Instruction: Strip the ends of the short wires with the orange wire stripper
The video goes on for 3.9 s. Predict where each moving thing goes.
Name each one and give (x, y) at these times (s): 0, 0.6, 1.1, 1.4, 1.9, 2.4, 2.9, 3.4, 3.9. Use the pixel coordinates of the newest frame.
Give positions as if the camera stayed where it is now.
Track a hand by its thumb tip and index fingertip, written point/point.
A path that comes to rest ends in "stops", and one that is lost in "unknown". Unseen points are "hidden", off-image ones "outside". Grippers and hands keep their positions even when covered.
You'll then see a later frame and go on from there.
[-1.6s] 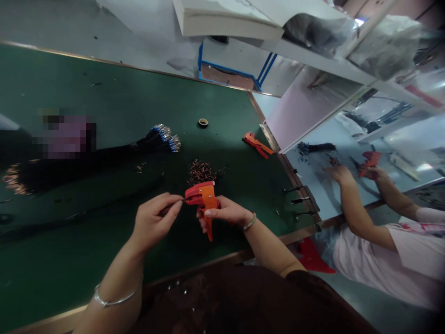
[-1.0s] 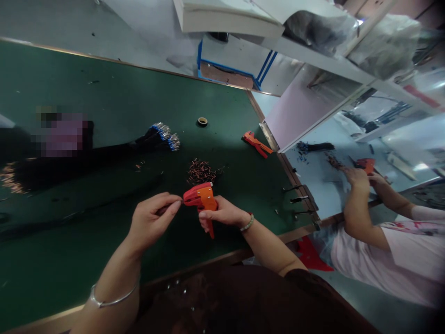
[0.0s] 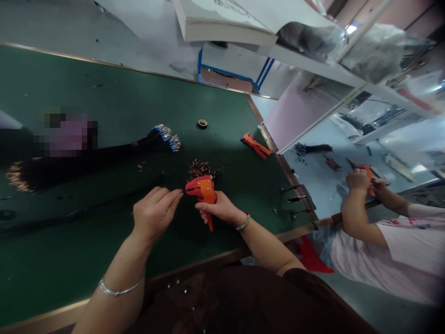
short black wires: (181, 191) (180, 191) (183, 191) (184, 192) (183, 193) (184, 196) (184, 200) (180, 199) (183, 191)
left hand: (179, 196)/(182, 194) (178, 195)/(181, 193) (180, 197)/(183, 193) (179, 198)/(183, 194) (179, 199)/(184, 195) (182, 203)/(186, 198) (181, 205)/(187, 201) (180, 202)/(184, 201) (182, 198)/(184, 192)
right hand: (194, 207)/(201, 208) (203, 207)/(201, 203) (204, 208)/(201, 204) (202, 212)/(201, 207) (202, 214)/(201, 210) (202, 214)/(200, 213) (199, 216)/(204, 220) (193, 219)/(199, 214) (192, 204)/(201, 206)

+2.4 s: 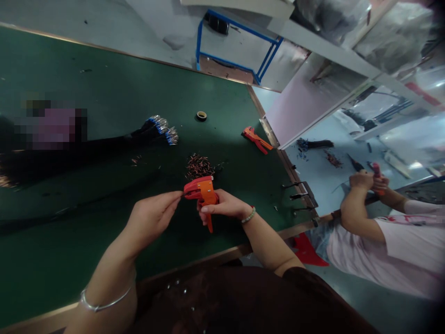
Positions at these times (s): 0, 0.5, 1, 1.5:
right hand: (201, 213)/(199, 210) (198, 215)/(203, 218) (191, 218)/(198, 212) (191, 202)/(200, 204)

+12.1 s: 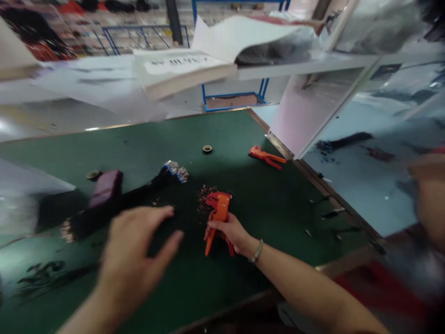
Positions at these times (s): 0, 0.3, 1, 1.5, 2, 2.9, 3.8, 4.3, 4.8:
orange wire stripper: (220, 209) (223, 209) (217, 227) (215, 214) (212, 212) (209, 225) (209, 228) (210, 231) (212, 232)
short black wires: hidden (206, 227) (171, 215) (162, 211) (165, 215) (174, 216) (181, 223) (186, 231) (187, 234)
right hand: (207, 224)/(210, 220) (208, 224)/(211, 219) (219, 244)/(211, 232) (220, 247)/(209, 235) (208, 235)/(204, 223) (209, 253)/(198, 239) (207, 253)/(196, 240) (201, 254)/(200, 246) (203, 258)/(203, 249)

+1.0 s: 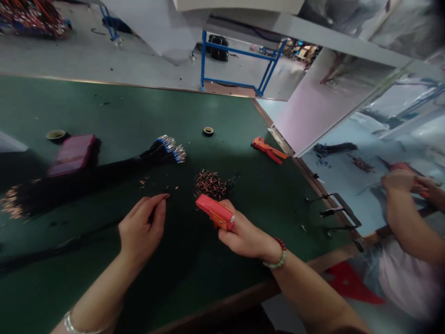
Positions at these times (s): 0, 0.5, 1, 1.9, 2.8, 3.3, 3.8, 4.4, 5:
orange wire stripper: (218, 214) (217, 200) (215, 197) (214, 211) (212, 215) (213, 218) (214, 219) (215, 220) (217, 217)
short black wires: (165, 196) (155, 191) (160, 195) (170, 197) (179, 206) (185, 216) (186, 219) stops
left hand: (163, 202)/(167, 195) (153, 196)/(157, 191) (158, 203)/(164, 196) (167, 205)/(171, 196) (174, 214)/(179, 207) (184, 221)/(186, 218) (186, 221)/(191, 222) (188, 226)/(190, 230) (189, 227)/(191, 221)
right hand: (218, 232)/(211, 219) (219, 235)/(208, 222) (211, 222)/(203, 209) (213, 242)/(198, 225) (210, 242)/(195, 227) (203, 243)/(198, 234) (205, 248)/(201, 237) (203, 250)/(202, 237) (197, 247)/(203, 236)

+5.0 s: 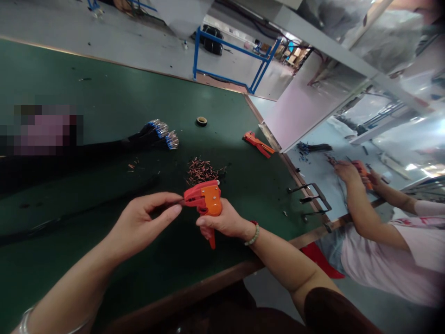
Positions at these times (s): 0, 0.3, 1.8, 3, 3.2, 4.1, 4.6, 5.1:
orange wire stripper: (211, 199) (211, 199) (209, 200) (209, 196) (225, 185) (195, 226) stops
short black wires: (181, 200) (178, 196) (181, 198) (178, 193) (167, 186) (189, 202) (191, 204) (177, 195)
left hand: (185, 206)/(185, 202) (182, 203)/(180, 198) (178, 200)/(182, 202) (173, 198)/(178, 195) (165, 192)/(169, 189) (185, 205)/(189, 205) (187, 207)/(193, 207) (174, 196)/(175, 197)
right hand: (192, 225)/(196, 217) (190, 223)/(198, 216) (201, 222)/(194, 222) (200, 212)/(197, 207) (210, 203)/(207, 195) (200, 205)/(199, 196) (204, 200)/(204, 204) (221, 179)/(220, 166)

